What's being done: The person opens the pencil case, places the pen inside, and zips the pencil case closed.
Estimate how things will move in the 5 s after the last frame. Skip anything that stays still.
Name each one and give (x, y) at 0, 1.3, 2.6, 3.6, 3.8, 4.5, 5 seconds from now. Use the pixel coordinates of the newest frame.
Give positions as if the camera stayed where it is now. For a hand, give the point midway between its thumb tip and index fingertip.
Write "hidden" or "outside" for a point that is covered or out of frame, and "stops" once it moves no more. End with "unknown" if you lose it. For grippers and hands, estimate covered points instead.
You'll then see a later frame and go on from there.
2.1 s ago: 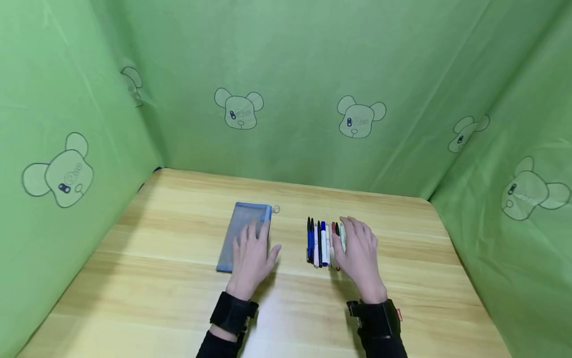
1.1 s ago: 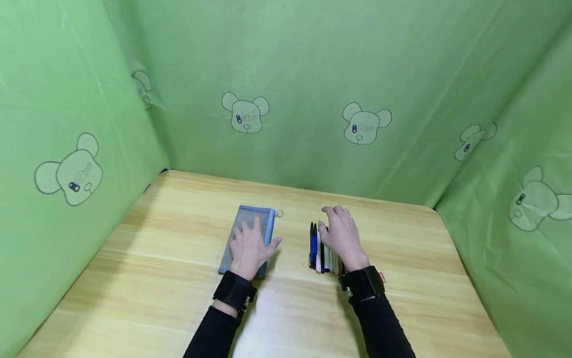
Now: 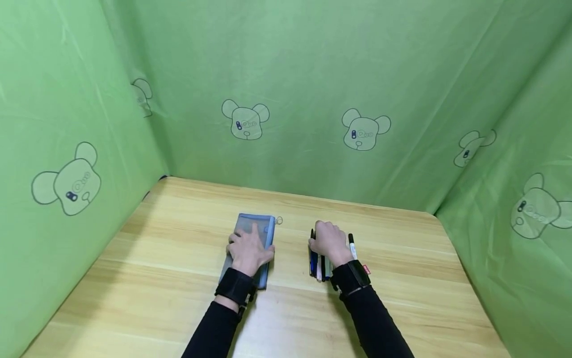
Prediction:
blue and black ballpoint pen: (311, 253) hidden (310, 254) (303, 240) (301, 237) (291, 233) (279, 236)
right hand: (316, 239) (316, 245) (312, 251) (306, 240) (304, 238) (293, 234) (281, 237)

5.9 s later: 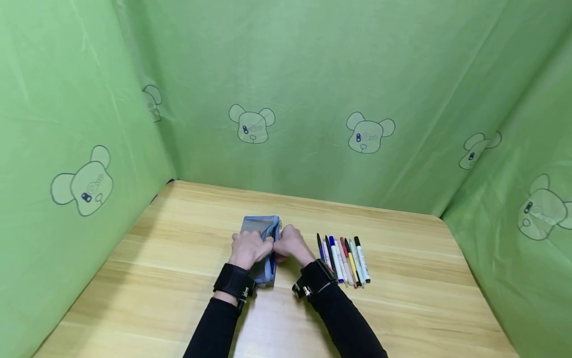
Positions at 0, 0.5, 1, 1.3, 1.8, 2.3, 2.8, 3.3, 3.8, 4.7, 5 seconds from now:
blue and black ballpoint pen: (273, 250) (265, 248) (262, 247) (260, 246) hidden hidden hidden hidden hidden hidden hidden
left hand: (268, 241) (267, 239) (266, 235) (264, 229) stops
right hand: (281, 248) (271, 248) (269, 245) (267, 246) (265, 244) (258, 244) (253, 242) (251, 242) (253, 240) (265, 243) (270, 239)

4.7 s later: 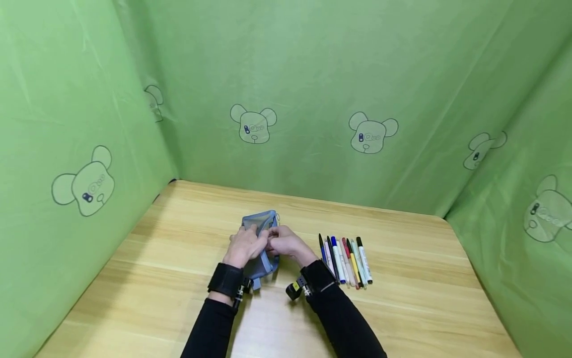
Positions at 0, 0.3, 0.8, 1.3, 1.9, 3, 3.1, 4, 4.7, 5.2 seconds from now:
left hand: (263, 226) (263, 227) (263, 228) (264, 228) (264, 228) (264, 231) (264, 231) (264, 231) (267, 236) (268, 238)
right hand: (266, 243) (271, 240) (286, 229) (299, 221) (313, 218) (328, 233) (329, 239) (326, 246) (322, 250) (322, 250)

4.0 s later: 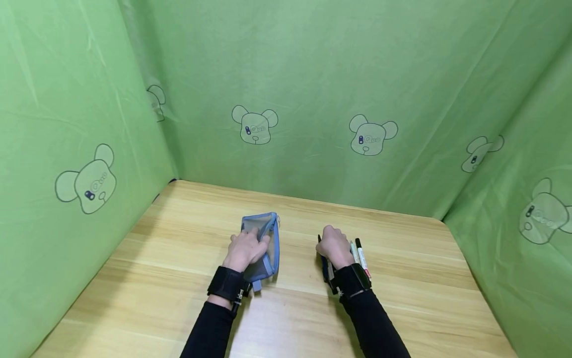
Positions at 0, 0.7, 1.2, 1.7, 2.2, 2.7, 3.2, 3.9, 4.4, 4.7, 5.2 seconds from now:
blue and black ballpoint pen: (323, 259) (318, 259) (318, 259) (320, 258) (320, 251) (315, 245) (309, 240) (298, 237) (291, 239) (288, 240) (282, 246)
right hand: (326, 246) (322, 251) (321, 251) (322, 250) (326, 244) (324, 239) (313, 229) (303, 228) (298, 229) (295, 230) (289, 236)

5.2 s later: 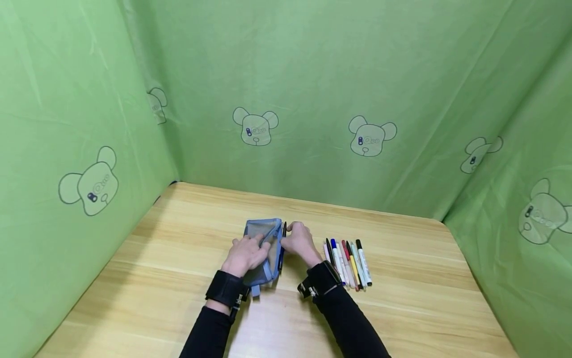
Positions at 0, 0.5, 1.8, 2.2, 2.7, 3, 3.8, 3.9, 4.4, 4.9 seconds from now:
blue and black ballpoint pen: (282, 247) (278, 250) (270, 252) (267, 253) hidden hidden hidden hidden hidden hidden
right hand: (290, 237) (285, 240) (269, 246) (268, 245) (265, 245) stops

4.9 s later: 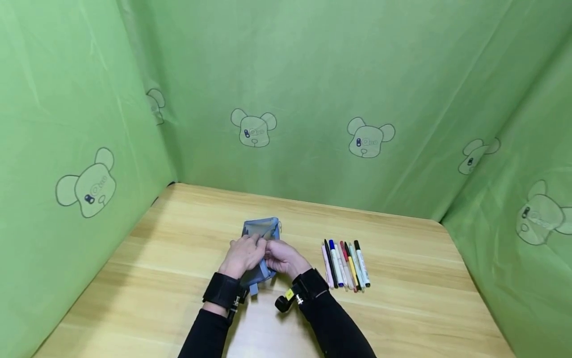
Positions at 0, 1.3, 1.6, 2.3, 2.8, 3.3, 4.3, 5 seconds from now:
pale pink pen: (327, 266) (327, 266) (327, 266) (327, 266) (327, 266) (327, 266) (323, 265) (321, 248)
right hand: (261, 250) (275, 246) (295, 230) (323, 240) (330, 250) (331, 257) (324, 262) (325, 252)

